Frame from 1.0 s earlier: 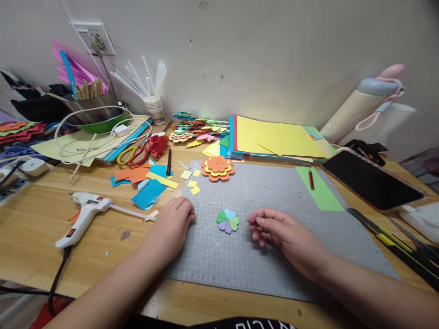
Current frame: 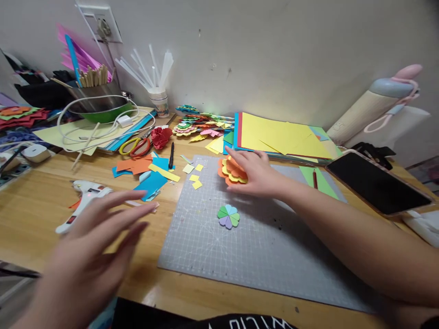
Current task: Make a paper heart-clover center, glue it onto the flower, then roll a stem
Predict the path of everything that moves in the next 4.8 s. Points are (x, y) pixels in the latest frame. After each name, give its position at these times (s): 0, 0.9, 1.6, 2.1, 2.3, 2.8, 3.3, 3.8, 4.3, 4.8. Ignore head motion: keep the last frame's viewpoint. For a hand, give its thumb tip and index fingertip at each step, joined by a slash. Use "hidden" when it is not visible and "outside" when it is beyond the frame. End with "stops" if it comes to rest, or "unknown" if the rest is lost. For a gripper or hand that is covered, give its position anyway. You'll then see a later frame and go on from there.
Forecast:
orange and yellow layered paper flower: (233, 170) (264, 227) (287, 218) (287, 218) (287, 218) (287, 218) (287, 218) (287, 218) (287, 218) (276, 226)
right hand: (228, 187)/(224, 150) (256, 221)/(244, 209) (231, 229)/(230, 204) (229, 213)/(224, 209) (228, 214)/(225, 211) (231, 217)/(231, 221) (230, 216)/(230, 219) (234, 204)/(228, 214) (253, 185)/(243, 199) (285, 255)/(275, 192)

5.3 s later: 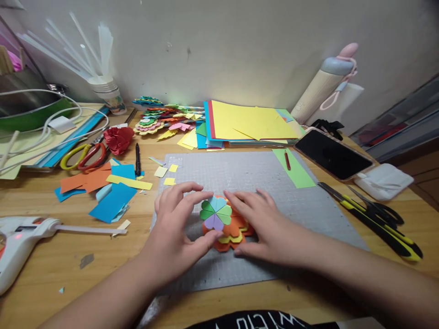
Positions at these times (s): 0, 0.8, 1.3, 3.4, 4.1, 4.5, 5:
small green, blue and purple paper heart clover: (215, 213) (220, 223) (220, 231) (244, 193) stops
orange and yellow layered paper flower: (231, 228) (218, 219) stops
white hot glue gun: (18, 240) (18, 240) (18, 240) (10, 214) (171, 235) stops
left hand: (215, 226)/(213, 198) (219, 220)/(211, 225) (224, 231)/(217, 238) (28, 255)/(45, 241) (184, 244)/(185, 251) (181, 247)/(179, 259) (183, 243)/(180, 260)
right hand: (237, 246)/(224, 192) (226, 222)/(229, 231) (222, 229)/(236, 242) (245, 191)/(248, 200) stops

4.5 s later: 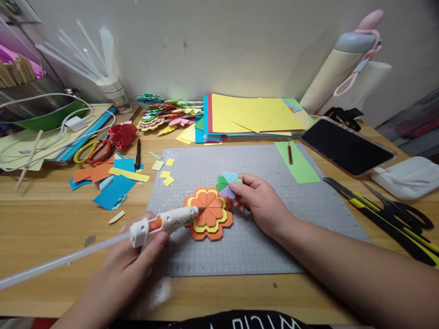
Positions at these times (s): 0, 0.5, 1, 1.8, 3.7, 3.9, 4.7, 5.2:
small green, blue and purple paper heart clover: (228, 185) (229, 185) (228, 185) (229, 185) (220, 184) (220, 188) (213, 203) (195, 189)
white hot glue gun: (162, 224) (161, 224) (160, 224) (159, 223) (33, 210) stops
right hand: (229, 184)/(233, 193) (229, 185)/(233, 194) (229, 185)/(234, 195) (229, 185)/(235, 195) (224, 183)/(231, 193) (226, 185)/(233, 197) (217, 198)/(225, 210) (232, 182)/(231, 182)

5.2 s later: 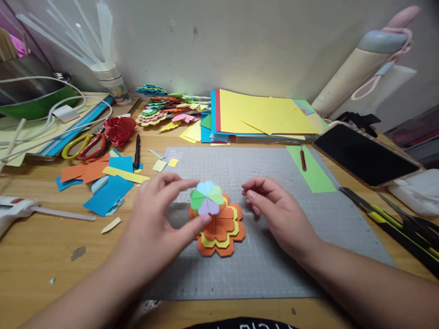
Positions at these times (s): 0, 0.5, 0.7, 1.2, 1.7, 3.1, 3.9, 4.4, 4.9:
small green, blue and purple paper heart clover: (206, 198) (216, 217) stops
left hand: (204, 211)/(200, 186) (211, 228)/(212, 203) (212, 227)/(213, 202) (211, 225)/(213, 204) (212, 225)/(214, 205) (209, 225)/(211, 203) (211, 231)/(212, 204) (213, 231)/(212, 202) (187, 197)/(197, 186)
right hand: (247, 191)/(245, 190) (232, 222)/(225, 205) (226, 225)/(218, 205) (224, 224)/(218, 206) (225, 224)/(218, 206) (230, 248)/(217, 233) (242, 234)/(226, 223) (244, 225)/(231, 216) (243, 240)/(221, 229)

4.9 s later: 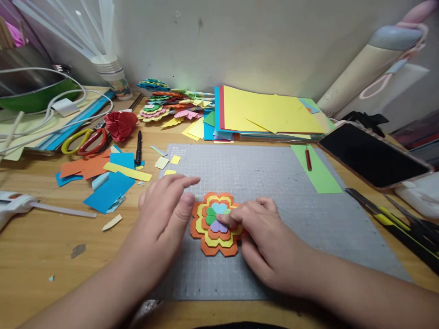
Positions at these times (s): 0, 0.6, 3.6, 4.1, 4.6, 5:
small green, blue and purple paper heart clover: (218, 218) (218, 218) (226, 219) (225, 221) (220, 218) (234, 231)
orange and yellow layered paper flower: (218, 223) (218, 223) (227, 223) (225, 223) (221, 223) (232, 232)
left hand: (193, 195)/(202, 184) (198, 195)/(205, 189) (227, 237)/(225, 241) (222, 239)/(225, 232) (214, 261)/(221, 187) (214, 250)/(247, 209)

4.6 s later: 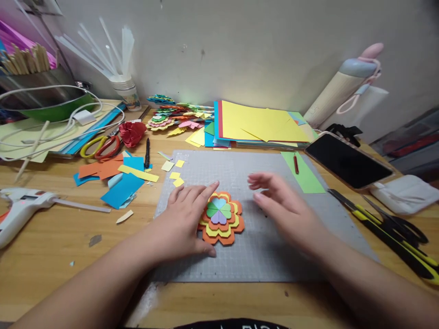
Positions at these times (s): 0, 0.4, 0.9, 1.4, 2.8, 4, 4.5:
small green, blue and purple paper heart clover: (219, 211) (231, 219) (234, 197) (230, 207) (222, 212) (219, 181) (211, 179)
orange and yellow layered paper flower: (220, 218) (230, 223) (231, 191) (232, 195) (220, 203) (218, 185) (210, 183)
left hand: (214, 248)/(220, 184) (214, 236)/(240, 199) (206, 196)/(207, 195) (204, 198)/(208, 198) (227, 209)/(220, 195) (185, 174)/(187, 169) (191, 181)/(189, 174)

